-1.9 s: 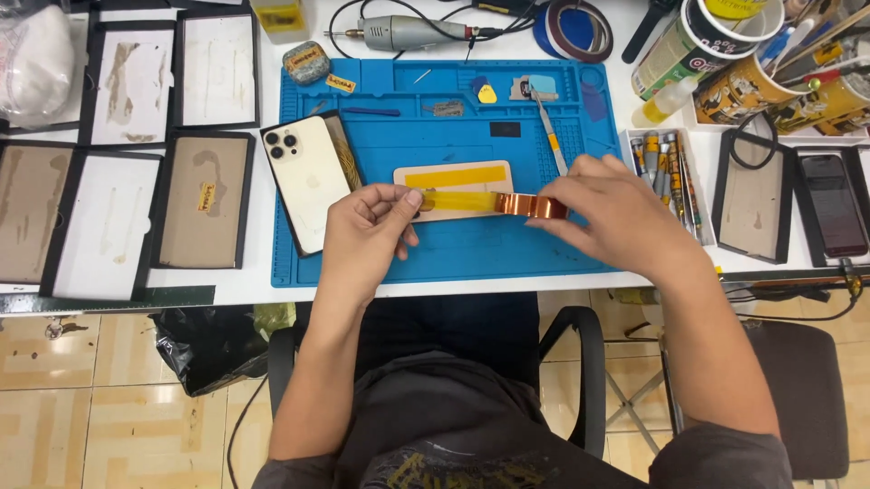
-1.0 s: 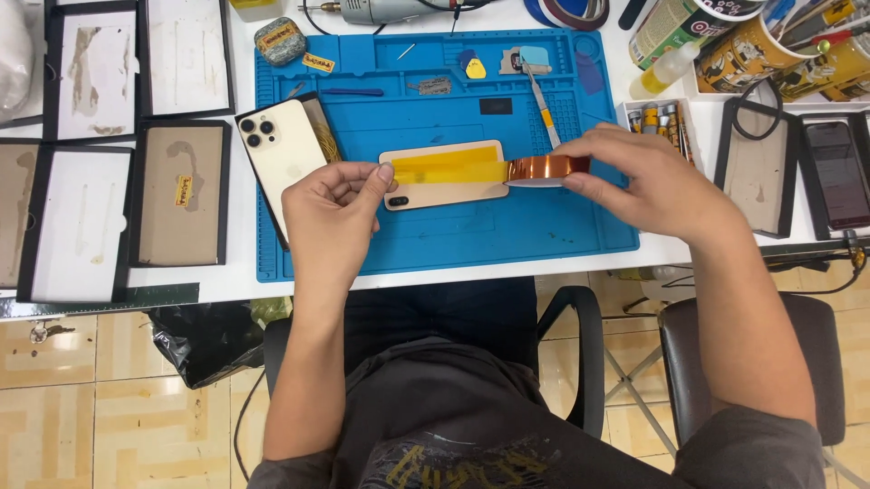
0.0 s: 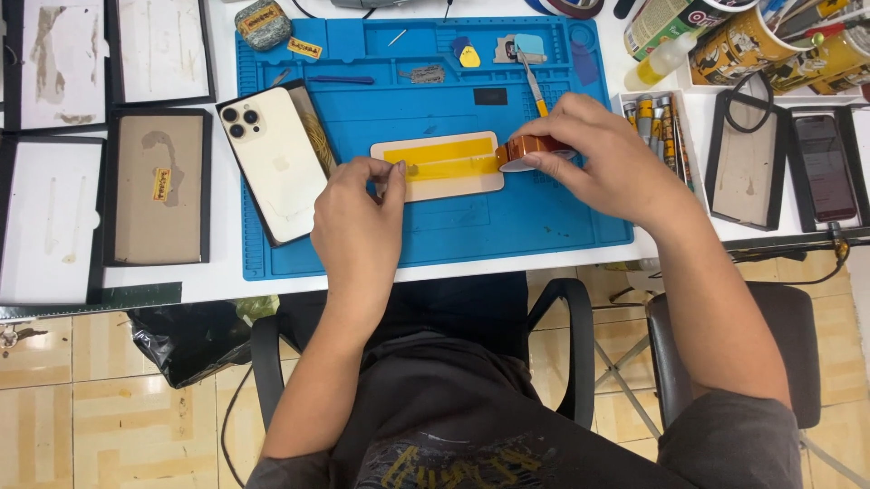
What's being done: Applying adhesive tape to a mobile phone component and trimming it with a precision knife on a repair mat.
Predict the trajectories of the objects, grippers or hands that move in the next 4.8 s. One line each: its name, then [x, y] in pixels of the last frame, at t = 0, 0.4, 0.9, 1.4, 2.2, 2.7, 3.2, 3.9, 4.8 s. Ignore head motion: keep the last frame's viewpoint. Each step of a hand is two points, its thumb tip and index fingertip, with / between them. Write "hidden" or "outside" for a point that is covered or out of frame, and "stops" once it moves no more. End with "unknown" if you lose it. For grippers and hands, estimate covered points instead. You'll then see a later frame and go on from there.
left hand: [395, 168]/[389, 174] [401, 171]/[392, 171] [404, 171]/[394, 171] [406, 172]/[395, 170] [403, 169]/[393, 172] [404, 169]/[392, 169] [399, 165]/[389, 168] [375, 158]/[366, 157] [368, 212]/[375, 127]
right hand: [522, 155]/[517, 136] [526, 157]/[505, 132] [516, 155]/[499, 137] [511, 162]/[494, 130] [441, 220]/[485, 156] [438, 213]/[486, 151] [411, 220]/[461, 156] [410, 220]/[461, 162] [380, 233]/[440, 166]

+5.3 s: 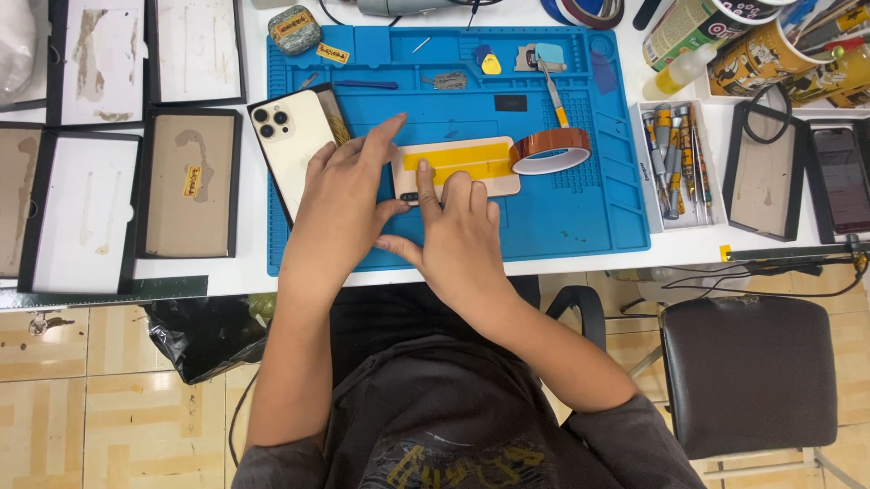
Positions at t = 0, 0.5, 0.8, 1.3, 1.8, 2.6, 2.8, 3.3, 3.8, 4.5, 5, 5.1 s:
rose gold phone with yellow tape: [455, 168] [455, 166] [460, 170] [481, 172] stops
metal scalpel with yellow band: [559, 109] [559, 109] [559, 109] [570, 111] [603, 92] [531, 261] [502, 242] [496, 223] [501, 227] [507, 241] [581, 165] [571, 156]
left hand: [390, 215]/[400, 120] [391, 215]/[398, 120] [420, 224]/[442, 152] [478, 223]/[497, 181] [474, 219]/[503, 171] [469, 219]/[484, 174] [467, 213]/[481, 173] [464, 208]/[481, 176] [467, 208]/[481, 176] [466, 210]/[483, 175] [468, 211]/[491, 176] [469, 210]/[491, 174]
right hand: [376, 241]/[427, 167] [389, 243]/[405, 185] [480, 237]/[500, 192] [570, 108]/[582, 94] [616, 58]/[617, 41] [526, 234]/[522, 226] [506, 213]/[501, 203] [495, 196]/[490, 184] [499, 199]/[496, 191] [509, 217]/[503, 206] [538, 157]/[540, 119] [532, 158]/[531, 124]

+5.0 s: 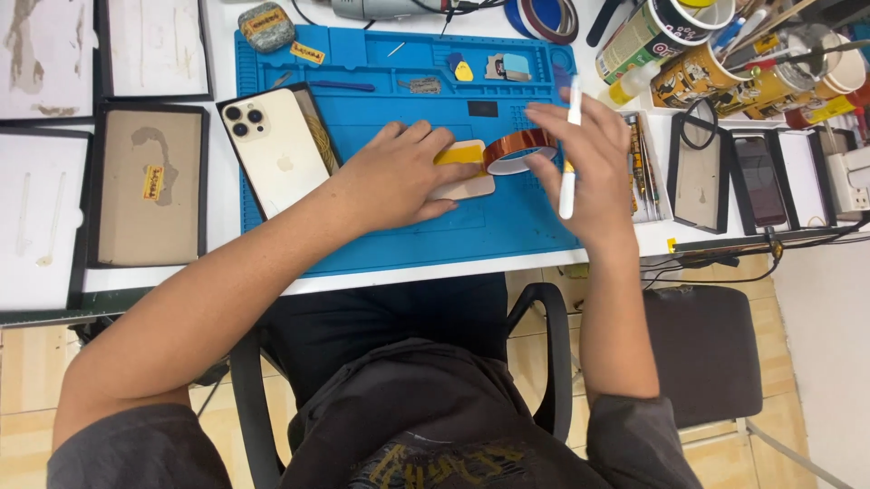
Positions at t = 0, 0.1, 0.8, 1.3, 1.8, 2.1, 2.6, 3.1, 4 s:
amber tape roll: [519, 152] [519, 149] [516, 145] [512, 149] [514, 152] [541, 128] [538, 124] [548, 115] [551, 114]
rose gold phone with yellow tape: [458, 170] [457, 169] [460, 167] [460, 167] [461, 166] [462, 166] [467, 165] [476, 167] [482, 172]
metal scalpel with yellow band: [570, 156] [553, 150] [556, 133] [548, 137] [545, 139] [574, 122] [586, 121] [602, 117] [615, 119]
left hand: [453, 206]/[473, 171] [453, 205]/[473, 170] [457, 198]/[474, 169] [455, 199]/[487, 156] [456, 201]/[488, 158] [458, 200]/[488, 159] [463, 201]/[498, 162] [470, 199]/[507, 165] [491, 201]/[493, 145]
right hand: [525, 150]/[526, 115] [514, 153]/[513, 121] [513, 130]/[512, 137] [506, 136]/[515, 144] [504, 142]/[517, 147] [532, 116]/[549, 125] [543, 109]/[553, 117] [564, 101]/[572, 114] [576, 93]/[579, 118]

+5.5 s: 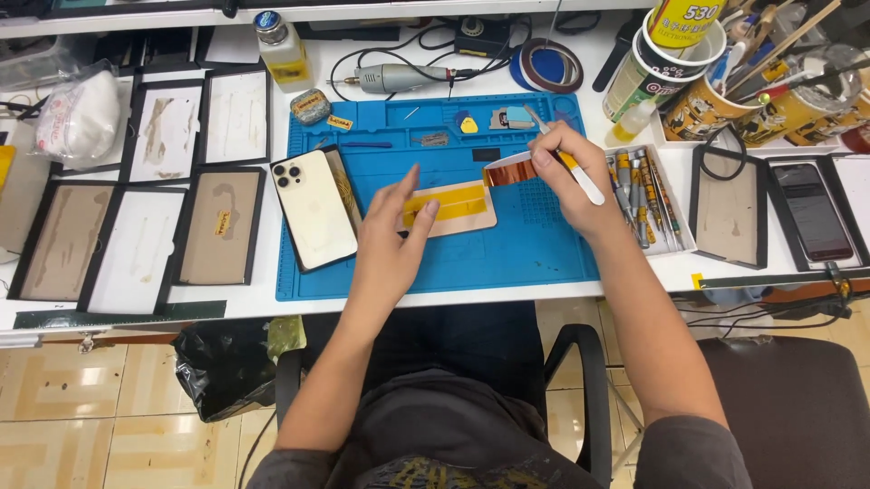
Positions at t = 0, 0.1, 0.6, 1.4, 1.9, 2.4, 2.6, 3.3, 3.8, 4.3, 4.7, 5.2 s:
amber tape roll: [513, 170] [509, 172] [489, 171] [492, 177] [467, 195] [459, 204] [460, 205] [480, 217] [497, 209] [496, 211] [500, 201] [498, 208]
metal scalpel with yellow band: [567, 159] [565, 163] [523, 201] [527, 202] [506, 225] [506, 238] [508, 239] [533, 234] [537, 208] [512, 212] [526, 197] [525, 208]
left hand: [438, 207]/[417, 170] [449, 188]/[446, 167] [456, 178]/[453, 162] [447, 165]/[455, 167] [432, 168]/[434, 166] [376, 180]/[380, 186] [395, 190]/[381, 187] [411, 214]/[411, 211] [419, 217]/[419, 220] [416, 217]/[415, 219] [418, 221]/[415, 221] [423, 221]/[418, 217]
right hand: [535, 142]/[534, 168] [530, 151]/[530, 172] [479, 203]/[495, 199] [483, 210]/[497, 203] [460, 236]/[465, 214] [461, 230]/[474, 211] [465, 235]/[476, 217] [496, 214]/[488, 217] [493, 192]/[499, 208] [508, 201]/[511, 221] [486, 190]/[489, 184] [490, 184]/[497, 200]

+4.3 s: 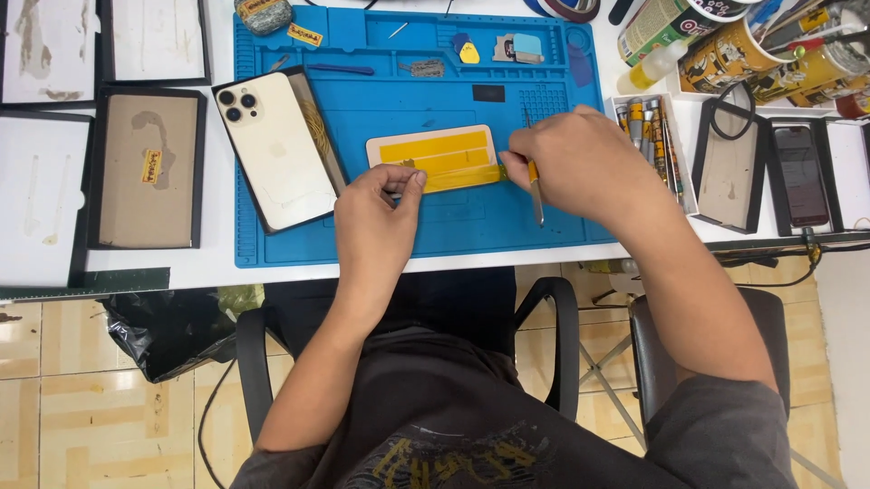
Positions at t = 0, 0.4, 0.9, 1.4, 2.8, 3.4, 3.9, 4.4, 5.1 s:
metal scalpel with yellow band: [533, 171] [555, 155] [550, 167] [533, 160] [530, 162] [521, 164] [519, 164] [519, 163] [556, 160]
left hand: [421, 172]/[417, 174] [422, 177]/[417, 176] [428, 177]/[421, 172] [430, 179]/[420, 172] [425, 176]/[418, 171] [433, 179]/[418, 173] [434, 184]/[417, 175] [428, 173]/[417, 171] [432, 181]/[417, 162]
right hand: [529, 157]/[531, 182] [507, 142]/[511, 136] [510, 134]/[517, 154] [496, 134]/[514, 148] [498, 136]/[498, 148] [485, 137]/[500, 152] [485, 136]/[497, 151] [485, 135]/[499, 151] [513, 130]/[506, 100]

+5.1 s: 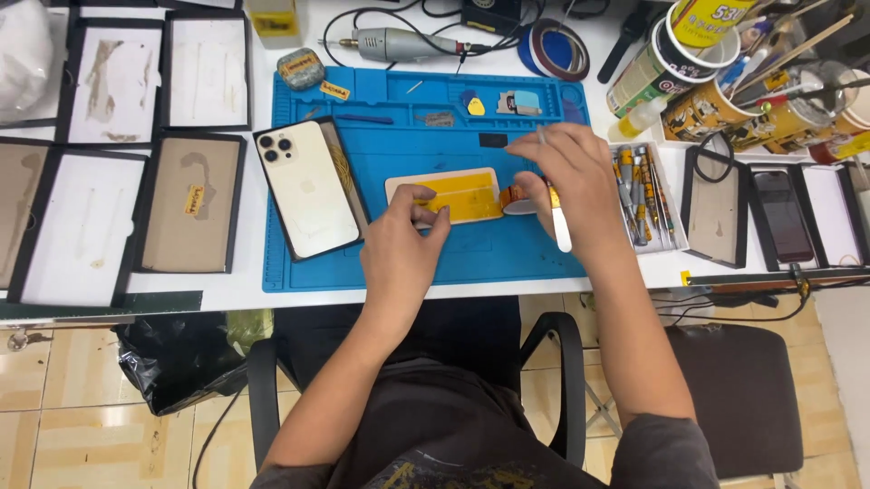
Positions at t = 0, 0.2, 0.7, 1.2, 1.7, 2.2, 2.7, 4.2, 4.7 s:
metal scalpel with yellow band: [553, 196] [595, 195] [589, 214] [600, 218] stops
left hand: [445, 214]/[431, 197] [440, 216]/[432, 198] [435, 207]/[428, 201] [461, 211]/[438, 218] [444, 208]/[439, 215] [447, 206]/[442, 212] [451, 209]/[444, 214] [463, 211]/[453, 211] [479, 203]/[472, 208]
right hand: [516, 170]/[509, 145] [563, 161]/[556, 144] [606, 200]/[574, 164] [495, 260]/[493, 235] [483, 250]/[502, 218] stops

